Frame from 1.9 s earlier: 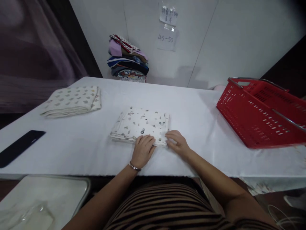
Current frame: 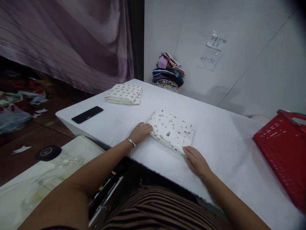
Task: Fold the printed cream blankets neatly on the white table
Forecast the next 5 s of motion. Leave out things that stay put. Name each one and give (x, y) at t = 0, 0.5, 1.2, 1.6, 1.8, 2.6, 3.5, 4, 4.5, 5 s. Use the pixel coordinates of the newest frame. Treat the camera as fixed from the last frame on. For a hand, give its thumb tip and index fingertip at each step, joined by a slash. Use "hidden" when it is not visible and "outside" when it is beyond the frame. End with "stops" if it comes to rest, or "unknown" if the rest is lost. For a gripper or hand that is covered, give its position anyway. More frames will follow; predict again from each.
left hand: (150, 134)/(154, 130) (147, 131)/(151, 130) (143, 128)/(143, 127) (142, 129)/(143, 127) (142, 129)/(143, 127) (143, 130)/(143, 127) (142, 131)/(143, 127) (142, 130)/(143, 127) (141, 130)/(142, 125) (141, 129)/(142, 125)
right hand: (187, 158)/(183, 149) (188, 158)/(183, 149) (173, 142)/(169, 140) (148, 128)/(148, 130) (147, 129)/(147, 129) (148, 128)/(146, 129) (146, 128)/(146, 130) stops

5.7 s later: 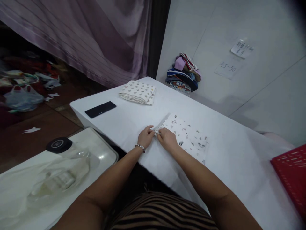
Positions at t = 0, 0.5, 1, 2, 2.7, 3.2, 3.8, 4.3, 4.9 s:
left hand: (153, 131)/(154, 127) (152, 131)/(154, 127) (154, 133)/(154, 133) (157, 133)/(155, 135) (157, 129)/(155, 129) (158, 129)/(156, 129) unknown
right hand: (158, 134)/(159, 134) (154, 137)/(158, 134) (160, 132)/(161, 131) (160, 133)/(161, 133) (159, 136)/(159, 135) (169, 151)/(167, 140) (199, 171)/(195, 161) (212, 157)/(208, 149) (205, 166)/(200, 160)

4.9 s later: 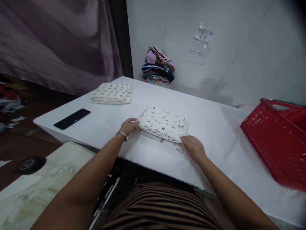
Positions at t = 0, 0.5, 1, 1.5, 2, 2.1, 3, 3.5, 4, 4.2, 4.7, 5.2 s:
left hand: (139, 123)/(137, 123) (138, 126)/(137, 126) (138, 126)/(136, 122) (149, 131)/(150, 130) (149, 131)/(149, 133) (149, 132)/(149, 133) (148, 132)/(149, 134) (147, 131)/(150, 132) (147, 134)/(149, 133) (148, 134)/(149, 133) (148, 137)/(155, 135) (153, 126)/(152, 119)
right hand: (183, 145)/(179, 141) (182, 150)/(176, 144) (174, 144)/(171, 144) (162, 137)/(161, 139) (161, 138)/(161, 139) (161, 139)/(160, 140) (162, 139)/(159, 138) (164, 138)/(160, 136) (162, 140)/(159, 138) (162, 141)/(159, 137) (163, 140)/(159, 134) (158, 148)/(158, 135)

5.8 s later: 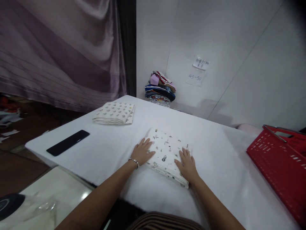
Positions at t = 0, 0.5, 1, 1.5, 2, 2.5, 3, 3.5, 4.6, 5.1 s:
cream blanket with small scattered prints: (166, 154) (166, 154) (166, 155) (164, 153) (176, 135) (172, 143) (170, 143) (171, 146) (182, 155) (185, 159)
left hand: (154, 152)/(152, 143) (154, 144)/(148, 136) (150, 141)/(144, 136) (150, 141)/(145, 142) (161, 120)/(157, 125) (158, 131)/(154, 133) (153, 137)/(149, 134) (148, 139)/(144, 137) (168, 150)/(165, 152) (173, 152)/(171, 153)
right hand: (176, 160)/(179, 151) (179, 148)/(183, 142) (190, 162)/(194, 156) (185, 167)/(182, 162) (196, 148)/(196, 142) (189, 154)/(194, 150) (193, 149)/(193, 143) (179, 136)/(182, 131) (191, 142)/(189, 148) (196, 148)/(195, 150)

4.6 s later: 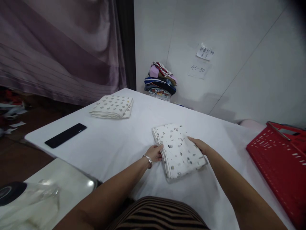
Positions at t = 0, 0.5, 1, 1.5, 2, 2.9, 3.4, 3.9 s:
cream blanket with small scattered prints: (178, 150) (181, 154) (179, 157) (182, 154) (181, 154) outside outside outside
left hand: (164, 145)/(161, 147) (169, 147)/(167, 148) (176, 146)/(173, 146) (183, 150)/(182, 148) (189, 159)/(187, 155) unknown
right hand: (188, 138)/(186, 143) (192, 144)/(191, 145) (183, 146)/(185, 145) (182, 153)/(188, 149) (188, 160)/(191, 151) outside outside outside

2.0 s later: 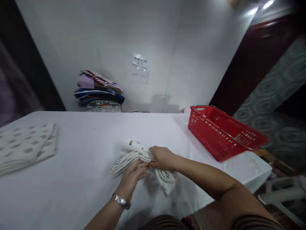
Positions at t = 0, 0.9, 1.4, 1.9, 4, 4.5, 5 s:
cream blanket with small scattered prints: (145, 162) (228, 108) (226, 119) (217, 143) hidden hidden hidden
cream blanket with rows of gray motifs: (25, 146) hidden hidden hidden outside (98, 189) (118, 161)
right hand: (150, 165)/(150, 155) (229, 105)/(230, 103) (230, 118)/(231, 117) (221, 122)/(222, 119) (141, 179)/(138, 180) (142, 172)/(139, 161) (163, 152)/(163, 145)

